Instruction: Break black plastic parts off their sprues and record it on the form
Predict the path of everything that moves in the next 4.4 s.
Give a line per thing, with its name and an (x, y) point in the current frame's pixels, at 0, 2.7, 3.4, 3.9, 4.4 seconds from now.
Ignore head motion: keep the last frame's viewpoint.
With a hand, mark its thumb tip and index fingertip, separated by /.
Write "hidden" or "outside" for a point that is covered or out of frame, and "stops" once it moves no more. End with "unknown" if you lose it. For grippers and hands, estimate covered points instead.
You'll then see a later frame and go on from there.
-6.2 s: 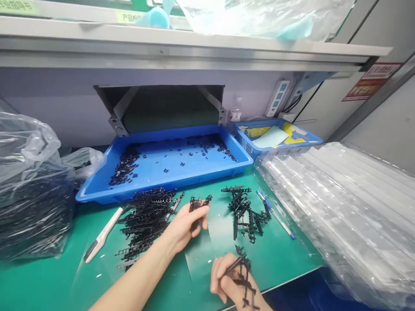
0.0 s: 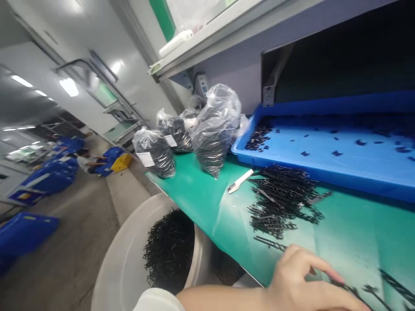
bunch of black plastic strips: hidden outside outside (339, 284) outside
left hand: (345, 304)/(359, 308) outside outside (369, 287)/(355, 281) outside

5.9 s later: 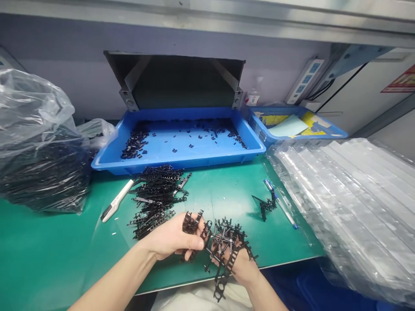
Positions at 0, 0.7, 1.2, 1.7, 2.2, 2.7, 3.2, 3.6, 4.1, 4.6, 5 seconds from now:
bunch of stripped black sprues: (232, 239) (238, 228) (242, 246) (242, 227) (242, 228) (253, 242) (291, 261) (248, 226) (242, 224) (236, 222) (233, 223)
bunch of black plastic strips: (192, 227) (192, 242) (199, 246) (186, 237) (161, 219) (156, 223) (151, 227) stops
black plastic sprue with parts: (265, 205) (265, 205) (265, 205) (265, 205) (265, 205) (265, 205) (262, 203) (229, 253) (224, 256) (230, 239) (217, 253)
small bunch of black plastic strips: hidden hidden hidden hidden hidden hidden hidden hidden hidden (197, 244) (186, 249)
left hand: (208, 246)/(199, 238) (205, 231)/(202, 235) (206, 230)/(202, 244) (196, 231)/(192, 235) (171, 218)/(156, 202) (202, 213)/(195, 193) (262, 205)/(257, 208) (221, 255)/(212, 250) (209, 255)/(204, 257) (200, 238)/(199, 243) (204, 257)/(206, 243)
right hand: (216, 244)/(210, 250) (229, 229)/(228, 231) (226, 237)/(222, 238) (231, 230)/(229, 232) (234, 229)/(231, 231) (248, 253)/(236, 254) (275, 257)/(261, 265) (247, 227)/(234, 229) unknown

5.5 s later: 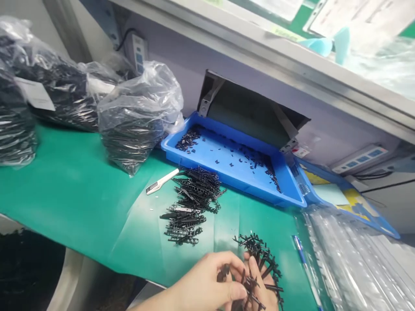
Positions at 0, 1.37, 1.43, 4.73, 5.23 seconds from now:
bunch of stripped black sprues: (261, 255) (253, 246) (252, 247) hidden hidden
black plastic sprue with parts: (250, 289) (245, 276) (245, 277) hidden hidden
small bunch of black plastic strips: (224, 274) (225, 260) (225, 261) hidden hidden
black plastic sprue with parts: hidden hidden hidden (234, 266) (247, 273)
left hand: (245, 291)/(246, 279) (249, 267)/(247, 265) (248, 267)/(246, 263) unknown
right hand: (243, 268)/(242, 257) (248, 242)/(240, 242) (248, 242)/(240, 242) (238, 269)/(229, 229) (240, 281)/(230, 278)

